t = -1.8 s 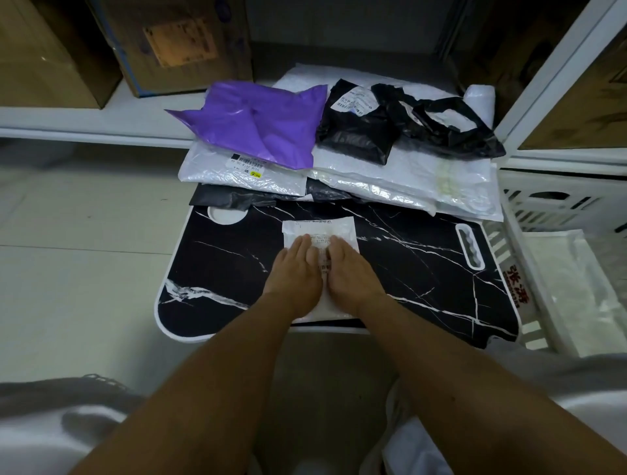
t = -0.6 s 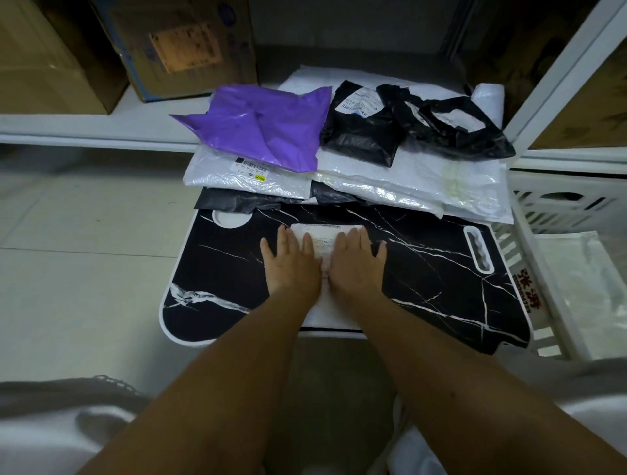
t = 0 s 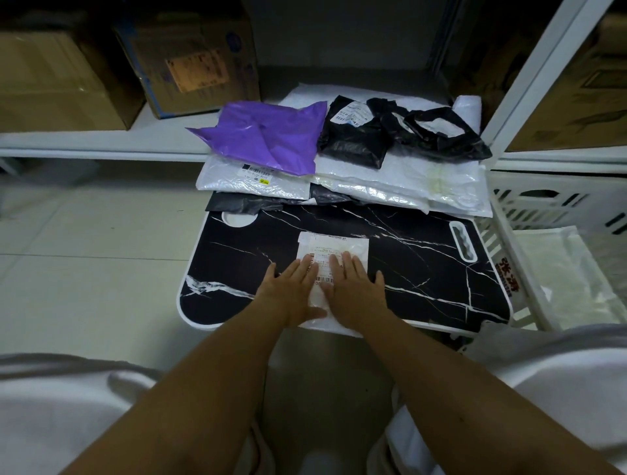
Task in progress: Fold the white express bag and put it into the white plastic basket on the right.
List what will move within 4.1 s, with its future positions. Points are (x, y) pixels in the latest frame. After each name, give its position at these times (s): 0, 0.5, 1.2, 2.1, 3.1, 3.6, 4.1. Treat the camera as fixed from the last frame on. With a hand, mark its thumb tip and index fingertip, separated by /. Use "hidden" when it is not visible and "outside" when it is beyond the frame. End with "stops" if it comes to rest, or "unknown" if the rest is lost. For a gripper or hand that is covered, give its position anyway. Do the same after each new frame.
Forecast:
white express bag: (329, 281) (329, 276) (331, 281) (421, 232) (581, 339) (555, 375) (559, 362)
left hand: (327, 307)/(315, 259) (328, 306)/(313, 253) (319, 275)/(308, 265) (387, 228)/(385, 211) (568, 304)/(578, 291) (561, 306)/(571, 295) (558, 303)/(571, 296)
right hand: (322, 281)/(334, 252) (327, 301)/(333, 269) (374, 286)/(376, 272) (447, 225)/(426, 217) (600, 334)/(583, 324) (551, 360)/(554, 360) (527, 365)/(514, 359)

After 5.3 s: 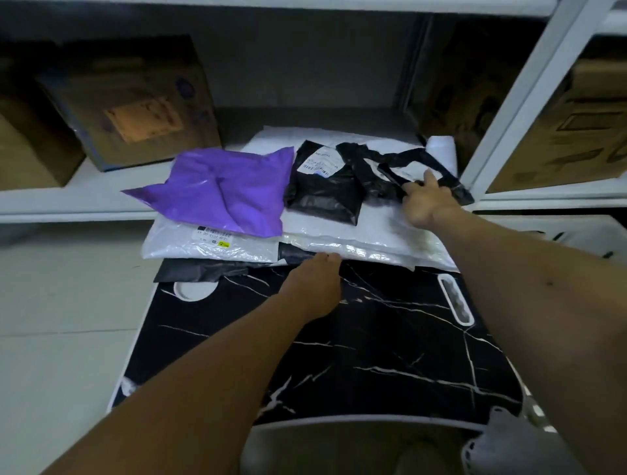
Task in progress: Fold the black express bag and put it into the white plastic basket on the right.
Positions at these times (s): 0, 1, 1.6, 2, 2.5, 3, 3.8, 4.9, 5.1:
small black express bag: (413, 172) (339, 311) (306, 355) stops
left hand: (333, 277)/(336, 261) (302, 354)/(291, 329) (300, 378)/(290, 328) (312, 420)/(310, 369) (303, 384)/(301, 340) (304, 358)/(299, 328) (301, 353)/(268, 310) (293, 379)/(271, 341) (277, 365)/(268, 347)
right hand: (407, 200)/(405, 186) (337, 380)/(324, 346) (313, 386)/(321, 345) (307, 426)/(315, 369) (313, 370)/(306, 340) (303, 351)/(302, 322) (293, 341)/(332, 304) (343, 402)/(346, 393) (340, 351)/(349, 338)

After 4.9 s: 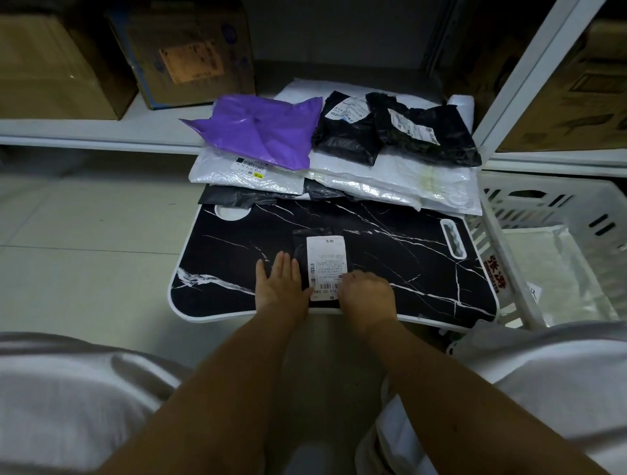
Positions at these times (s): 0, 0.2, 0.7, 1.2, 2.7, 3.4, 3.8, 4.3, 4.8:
small black express bag: (323, 265) (324, 264) (326, 268) (341, 257) hidden (624, 373) (609, 392) (621, 394) hidden
left hand: (310, 281)/(294, 254) (299, 269)/(292, 258) (301, 256)/(290, 247) (307, 247)/(314, 242) unknown
right hand: (349, 304)/(352, 297) (350, 264)/(358, 257) (340, 260)/(345, 260) (364, 249)/(351, 244) unknown

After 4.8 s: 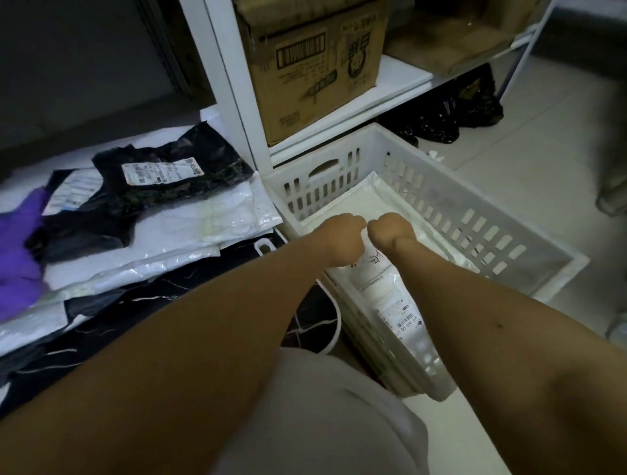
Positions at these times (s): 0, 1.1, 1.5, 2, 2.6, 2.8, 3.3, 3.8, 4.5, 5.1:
large black express bag: (171, 171) (171, 171) (172, 173) (143, 278) (110, 400) (113, 389) (130, 376) (144, 370) (153, 362) (158, 369)
left hand: (357, 238)/(360, 226) (107, 330)/(111, 322) (106, 325)/(116, 319) (67, 336)/(64, 321) outside/(62, 471) outside/(53, 469) (63, 428)/(46, 385) (89, 414)/(85, 389) (128, 366)/(130, 345) (166, 345)/(168, 317)
right hand: (376, 224)/(377, 236) (158, 231)/(142, 217) (162, 232)/(144, 201) (112, 406)/(91, 346) outside outside outside/(72, 429) (95, 469)/(94, 435) (130, 397)/(135, 373) (161, 366)/(167, 322)

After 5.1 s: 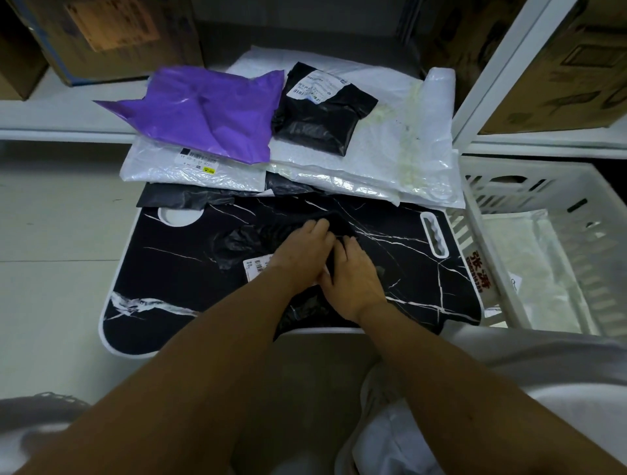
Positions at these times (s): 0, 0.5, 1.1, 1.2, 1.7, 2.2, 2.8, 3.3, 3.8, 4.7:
large black express bag: (299, 266) (301, 259) (295, 266) (292, 268) (297, 262) (307, 256) (309, 265) (306, 265) (306, 272) (306, 276)
left hand: (325, 253)/(333, 232) (342, 241)/(345, 217) (262, 224)/(257, 212) (254, 225)/(248, 213) (264, 210)/(255, 214) (274, 224)/(273, 208) (314, 260)/(298, 230) (302, 255)/(282, 224) (305, 286)/(290, 252) (256, 285)/(232, 267)
right hand: (317, 266)/(330, 235) (320, 268)/(345, 238) (344, 222)/(355, 220) (341, 206)/(355, 208) (353, 199)/(344, 210) (361, 218)/(371, 209) (320, 245)/(325, 224) (318, 242)/(328, 220) (314, 281)/(325, 255) (361, 280)/(385, 267)

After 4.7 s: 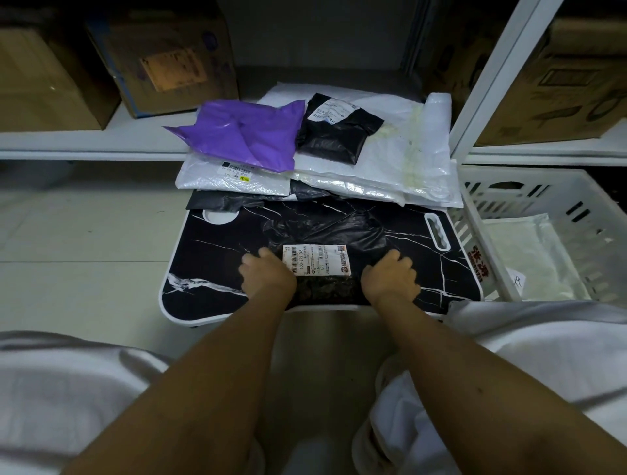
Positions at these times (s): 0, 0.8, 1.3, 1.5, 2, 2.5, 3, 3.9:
large black express bag: (324, 257) (380, 218) (503, 196) (547, 207) (589, 275) (585, 326) (566, 342) (571, 293)
left hand: (283, 268)/(263, 254) (332, 230)/(324, 224) (454, 201)/(446, 192) (487, 213)/(486, 198) (537, 263)/(537, 250) (526, 286)/(534, 267) (530, 284)/(543, 265) (510, 247)/(520, 225)
right hand: (371, 265)/(392, 256) (453, 220)/(452, 214) (569, 221)/(573, 214) (590, 249)/(598, 246) (589, 315)/(614, 330) (576, 330)/(603, 338) (522, 336)/(545, 357) (553, 265)/(546, 271)

